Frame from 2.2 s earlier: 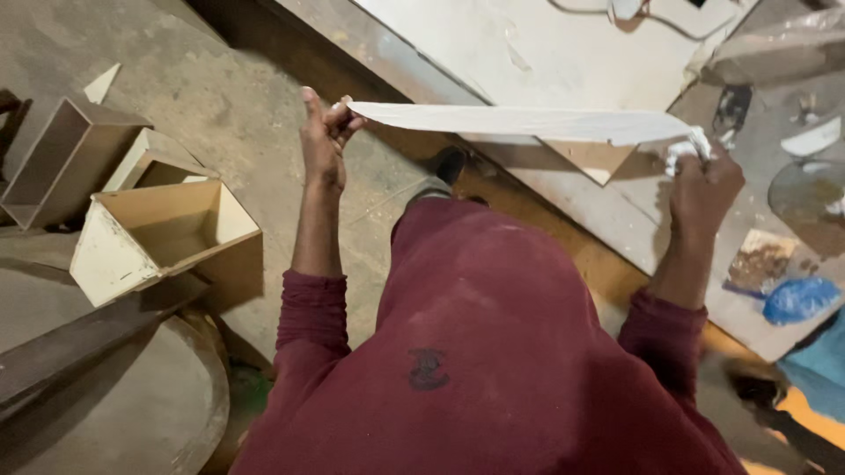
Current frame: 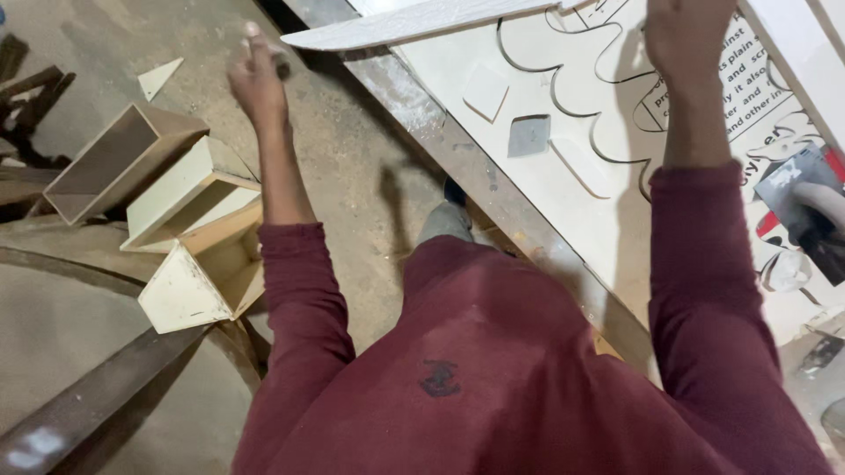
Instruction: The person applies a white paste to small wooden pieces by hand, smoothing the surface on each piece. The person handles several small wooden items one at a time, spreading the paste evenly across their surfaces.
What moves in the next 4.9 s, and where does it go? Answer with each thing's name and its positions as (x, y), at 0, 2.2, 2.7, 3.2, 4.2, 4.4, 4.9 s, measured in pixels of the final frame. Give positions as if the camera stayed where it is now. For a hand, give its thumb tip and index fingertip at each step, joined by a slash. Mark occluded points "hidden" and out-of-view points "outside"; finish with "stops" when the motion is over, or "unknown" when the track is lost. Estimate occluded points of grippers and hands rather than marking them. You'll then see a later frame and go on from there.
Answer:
long curved white wooden strip: (442, 16) (485, 73) stops
small square wooden block: (486, 92) (676, 368) (673, 353) (694, 367) (685, 367) (691, 369) (708, 370)
left hand: (251, 27)/(266, 37) (707, 429)/(726, 356) (693, 412)/(718, 353) (716, 420)/(752, 364) (732, 364)/(737, 379) (738, 367)/(746, 383) (756, 367)/(767, 383)

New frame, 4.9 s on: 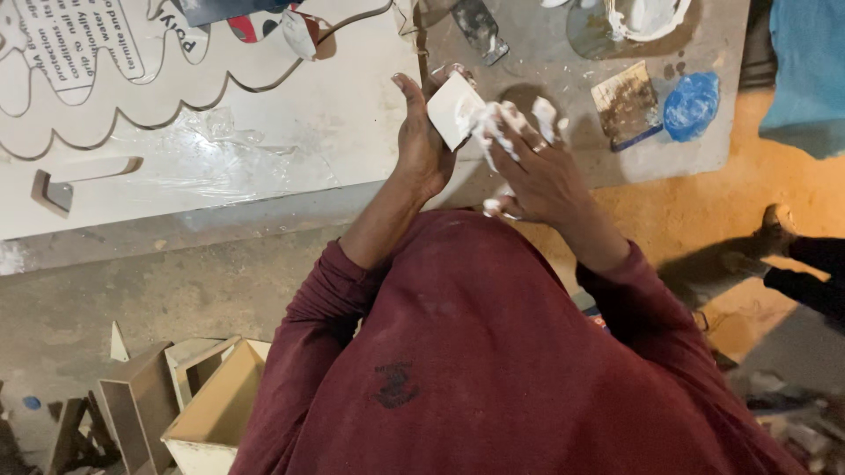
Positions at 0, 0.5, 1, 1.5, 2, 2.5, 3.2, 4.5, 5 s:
small square wooden block: (456, 111) (426, 95) (390, 118) (388, 144) (395, 123) (398, 142) (397, 114) (430, 157) (438, 146)
left hand: (394, 78)/(457, 68) (361, 64)/(421, 54) (333, 69)/(405, 72) (346, 78)/(418, 108) (350, 60)/(417, 91) (362, 78)/(430, 108) (374, 102)/(410, 80) (415, 157)/(434, 56) (425, 151)/(435, 39)
right hand: (479, 202)/(484, 134) (420, 206)/(430, 130) (412, 215)/(427, 135) (424, 222)/(435, 141) (427, 201)/(442, 124) (422, 190)/(429, 109) (464, 178)/(473, 116) (492, 239)/(476, 160) (445, 256)/(438, 162)

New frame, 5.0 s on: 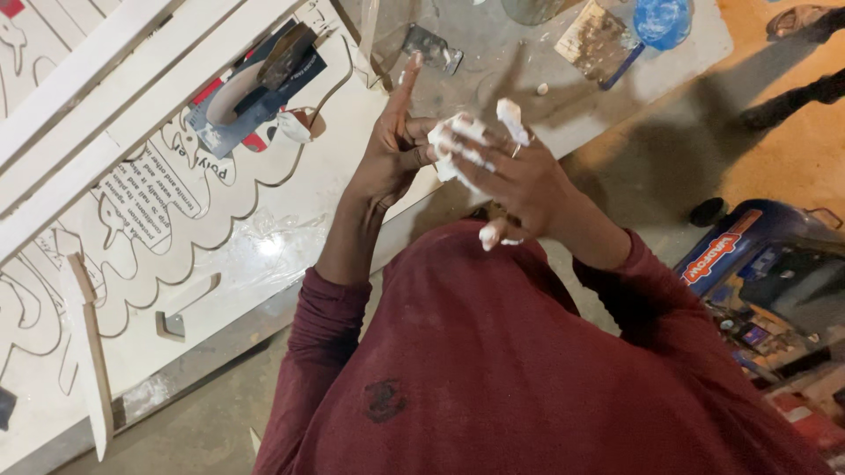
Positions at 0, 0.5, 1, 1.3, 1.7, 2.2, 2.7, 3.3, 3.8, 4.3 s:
small square wooden block: (452, 145) (449, 139) (449, 167) (440, 139) (455, 114) (459, 114) (459, 107) (423, 102) (389, 92) (404, 127)
left hand: (441, 153)/(413, 61) (437, 148)/(411, 56) (437, 171)/(424, 71) (430, 148)/(407, 64) (445, 126)/(422, 78) (448, 130)/(437, 88) (444, 123)/(428, 88) (412, 123)/(409, 97) (377, 107)/(372, 77) (393, 139)/(383, 112)
right hand: (495, 233)/(456, 156) (504, 246)/(454, 173) (533, 185)/(481, 122) (505, 238)/(466, 183) (486, 187)/(481, 121) (493, 170)/(487, 100) (494, 144)/(490, 106) (472, 171)/(450, 124) (534, 116)/(536, 86) unknown

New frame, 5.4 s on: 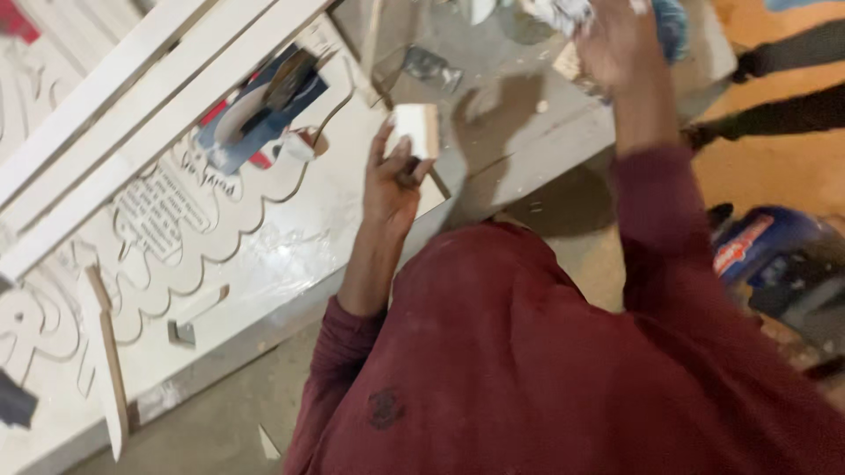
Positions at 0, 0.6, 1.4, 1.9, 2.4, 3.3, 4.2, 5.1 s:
small square wooden block: (415, 131) (446, 115) (436, 127) (435, 118) (437, 126) (454, 128) (452, 131) (444, 120)
left hand: (407, 149)/(390, 120) (434, 145)/(421, 99) (425, 139)/(412, 100) (421, 134)/(406, 94) (420, 139)/(411, 106) (441, 139)/(417, 107) (432, 135)/(438, 138) (428, 131)/(432, 131)
right hand: (581, 2)/outside (490, 191)/(481, 127) (485, 188)/(480, 120) (488, 227)/(471, 157) (488, 211)/(470, 149) (485, 210)/(489, 147) stops

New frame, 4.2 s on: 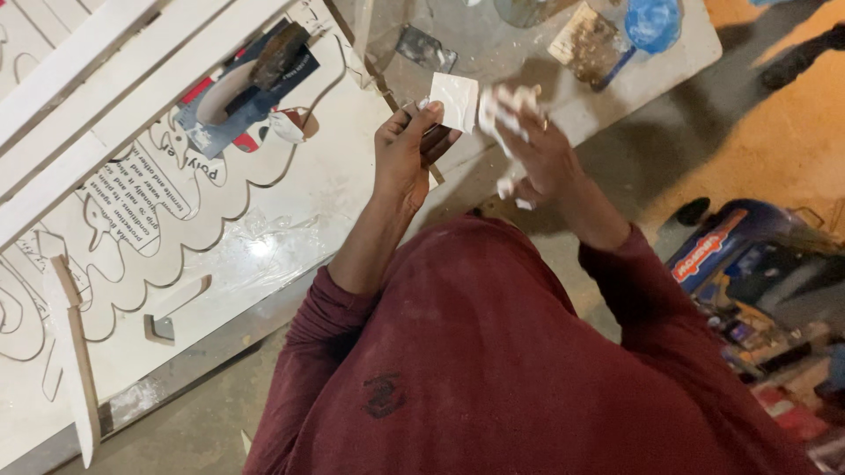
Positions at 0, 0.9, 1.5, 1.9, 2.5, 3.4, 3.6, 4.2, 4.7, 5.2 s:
small square wooden block: (453, 103) (445, 92) (473, 106) (466, 107) (462, 89) (447, 111) (443, 110) (448, 101) (444, 103) (437, 103)
left hand: (432, 107)/(438, 111) (428, 103)/(432, 104) (461, 132)/(459, 100) (432, 115)/(458, 96) (357, 107)/(440, 77) (416, 123)/(436, 77) (413, 123)/(431, 78) (421, 114)/(434, 70) (418, 115)/(429, 73) (410, 118)/(421, 75)
right hand: (497, 183)/(487, 115) (491, 188)/(489, 118) (505, 130)/(517, 97) (501, 123)/(497, 98) (476, 168)/(478, 105) (496, 181)/(482, 117) (500, 183)/(487, 112) (452, 196)/(455, 121) (482, 169)/(479, 90) (465, 195)/(449, 124)

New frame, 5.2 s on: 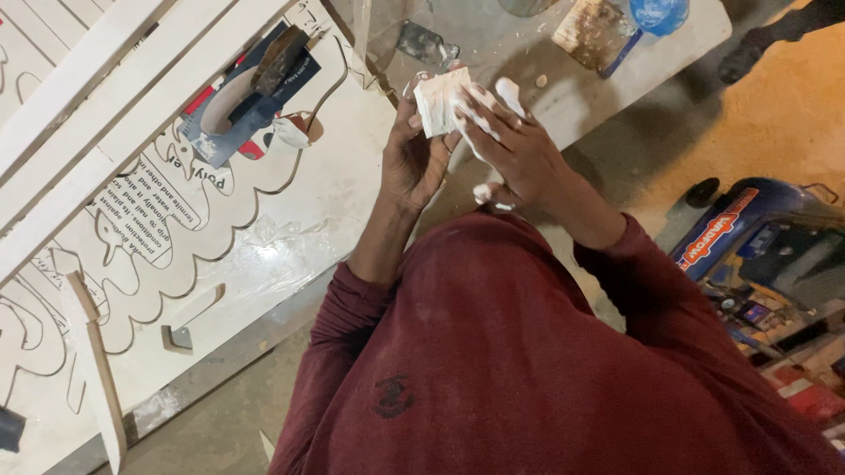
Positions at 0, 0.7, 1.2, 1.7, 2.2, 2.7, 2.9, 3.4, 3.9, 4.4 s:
small square wooden block: (444, 102) (440, 107) (444, 110) (449, 115) (459, 129) (441, 107) (441, 106) (453, 105) (456, 105) (459, 102)
left hand: (417, 118)/(426, 74) (413, 124)/(422, 81) (418, 124)/(427, 82) (420, 127)/(433, 85) (430, 135)/(442, 100) (414, 122)/(422, 79) (415, 123)/(421, 74) (419, 121)/(432, 87) (440, 129)/(443, 86) (433, 127)/(446, 86)
right hand: (476, 194)/(456, 122) (476, 223)/(449, 158) (487, 202)/(466, 128) (479, 224)/(447, 166) (497, 159)/(483, 68) (496, 186)/(486, 101) (496, 188)/(490, 107) (503, 179)/(488, 105) (494, 187)/(495, 113) (485, 193)/(498, 109)

